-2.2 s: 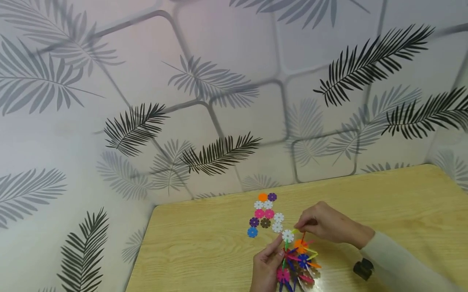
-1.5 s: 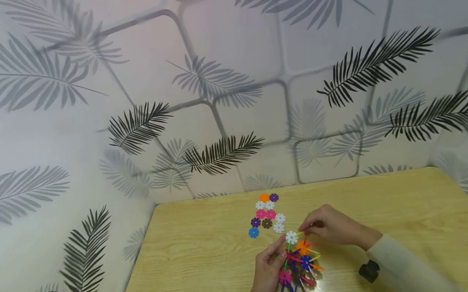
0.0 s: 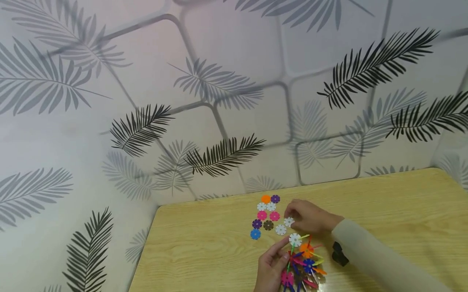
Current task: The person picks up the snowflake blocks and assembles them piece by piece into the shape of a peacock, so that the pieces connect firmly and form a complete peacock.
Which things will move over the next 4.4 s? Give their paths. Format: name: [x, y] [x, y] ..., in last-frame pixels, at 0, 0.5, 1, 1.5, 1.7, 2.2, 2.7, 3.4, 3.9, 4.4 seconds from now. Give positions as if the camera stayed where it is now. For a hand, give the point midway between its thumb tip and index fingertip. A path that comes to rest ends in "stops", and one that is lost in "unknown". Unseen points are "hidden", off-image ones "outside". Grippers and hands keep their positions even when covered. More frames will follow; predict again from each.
multicolored snowflake block assembly: [303, 264] [303, 266] [305, 265] [306, 266] [306, 266] [306, 267] [306, 268] [306, 269] [304, 265] [305, 254]
white snowflake block: [289, 221] [293, 218] [305, 223] [307, 232] [307, 233] [307, 234] [308, 235] [306, 238] [297, 230] hidden
right hand: [284, 216] [289, 212] [300, 217] [303, 224] [304, 224] [304, 225] [304, 227] [301, 229] [304, 221] [312, 227]

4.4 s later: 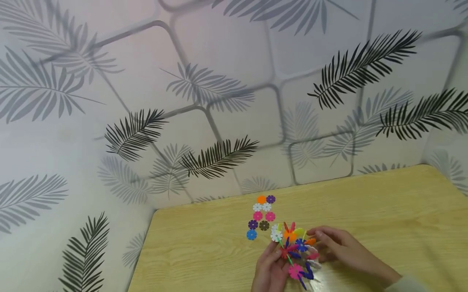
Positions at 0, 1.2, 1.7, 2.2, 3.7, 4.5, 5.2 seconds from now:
multicolored snowflake block assembly: [295, 251] [307, 255] [294, 262] stops
white snowflake block: [276, 230] [276, 230] [276, 230] [276, 230] [274, 231] [273, 228] [280, 246]
blue snowflake block: [252, 234] [252, 234] [252, 234] [252, 234] [249, 232] [258, 234] [272, 247]
left hand: [279, 234] [288, 258] unknown
right hand: [306, 226] [315, 225] [321, 223] [329, 218] [273, 224] [272, 219] [281, 235]

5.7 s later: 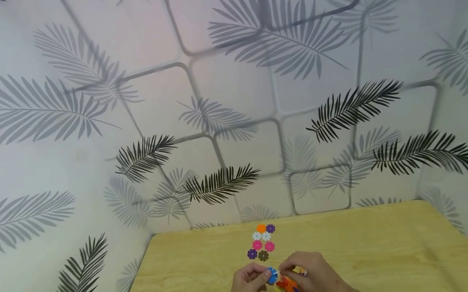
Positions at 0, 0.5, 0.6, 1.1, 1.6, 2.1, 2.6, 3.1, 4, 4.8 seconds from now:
white snowflake block: [279, 274] [262, 257] [260, 255] [258, 253] [254, 252] [257, 254] [262, 255] [264, 256] [266, 258] [270, 261]
blue snowflake block: [271, 276] [263, 266] [261, 265] [259, 263] [257, 263] [260, 265] [263, 267] [265, 268] [267, 270] [270, 274]
brown snowflake block: [263, 255] hidden hidden hidden [265, 259] [269, 264] [272, 263] [275, 264] [276, 270] [279, 273]
left hand: [269, 261] [261, 256] [260, 255] [258, 252] [256, 252] [259, 255] [262, 256] [263, 257] [266, 260] [267, 262]
right hand: [277, 261] [263, 249] [263, 251] [264, 253] [266, 251] [268, 255] [272, 254] [275, 256] [278, 261] [278, 264]

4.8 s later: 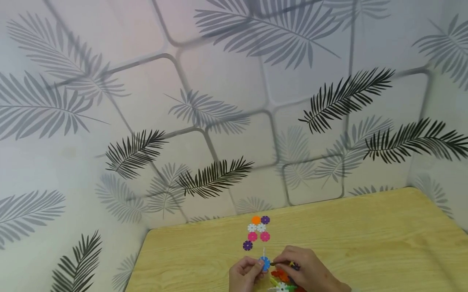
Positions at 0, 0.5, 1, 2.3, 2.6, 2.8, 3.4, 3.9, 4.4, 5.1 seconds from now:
pink snowflake block: [265, 236] [265, 236] [265, 236] [265, 236] [265, 236] [265, 236] [265, 241] [265, 243] [268, 252] [268, 258]
right hand: [273, 255] [272, 256] [272, 256] [271, 239] [269, 228] [266, 224] [264, 235] [262, 234] [266, 240] [266, 247]

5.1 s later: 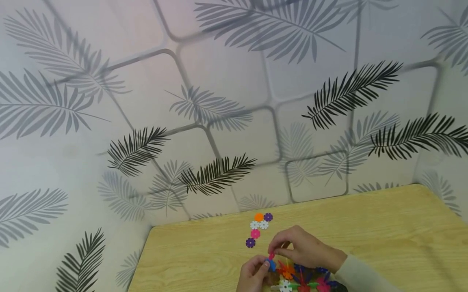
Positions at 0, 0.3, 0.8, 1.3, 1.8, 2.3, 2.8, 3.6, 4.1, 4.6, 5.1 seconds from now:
purple snowflake block: [268, 217] [268, 217] [268, 217] [268, 217] [268, 217] [268, 217] [268, 217] [268, 217] [268, 217] [272, 227] [277, 230]
left hand: [270, 254] [269, 252] [265, 247] [263, 247] [262, 249] [265, 251] [268, 244] [264, 245] stops
right hand: [269, 245] [268, 246] [271, 243] [273, 241] [272, 243] [273, 248] [271, 241] [264, 213] [269, 215] [271, 221] [273, 227]

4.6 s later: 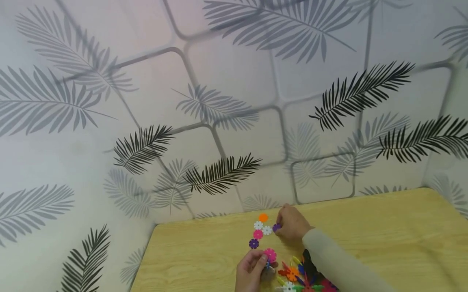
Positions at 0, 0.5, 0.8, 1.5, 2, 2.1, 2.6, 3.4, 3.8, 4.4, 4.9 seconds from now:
multicolored snowflake block assembly: [301, 278] [301, 278] [301, 278] [301, 278] [301, 278] [301, 278] [301, 278] [301, 278] [301, 278] [321, 287] [319, 284]
blue snowflake block: [268, 264] [269, 264] [269, 264] [274, 268] [277, 274] [278, 275] [286, 276] [310, 274] [323, 273] [337, 276] [340, 280]
pink snowflake block: [270, 255] [271, 254] [270, 254] [274, 257] [278, 262] [279, 263] [283, 262] [297, 259] [314, 267] [328, 269] [331, 272]
purple snowflake block: [276, 228] [282, 232] [280, 245] [284, 258] [287, 263] [288, 264] [291, 264] [306, 271] [315, 269] [327, 266] [329, 270]
left hand: [266, 245] [267, 246] [267, 247] [270, 249] [275, 252] [276, 254] [279, 255] [294, 254] [308, 259] stops
right hand: [275, 222] [278, 228] [278, 238] [283, 251] [286, 257] [286, 258] [288, 255] [297, 257] [307, 260] [320, 262] [324, 266]

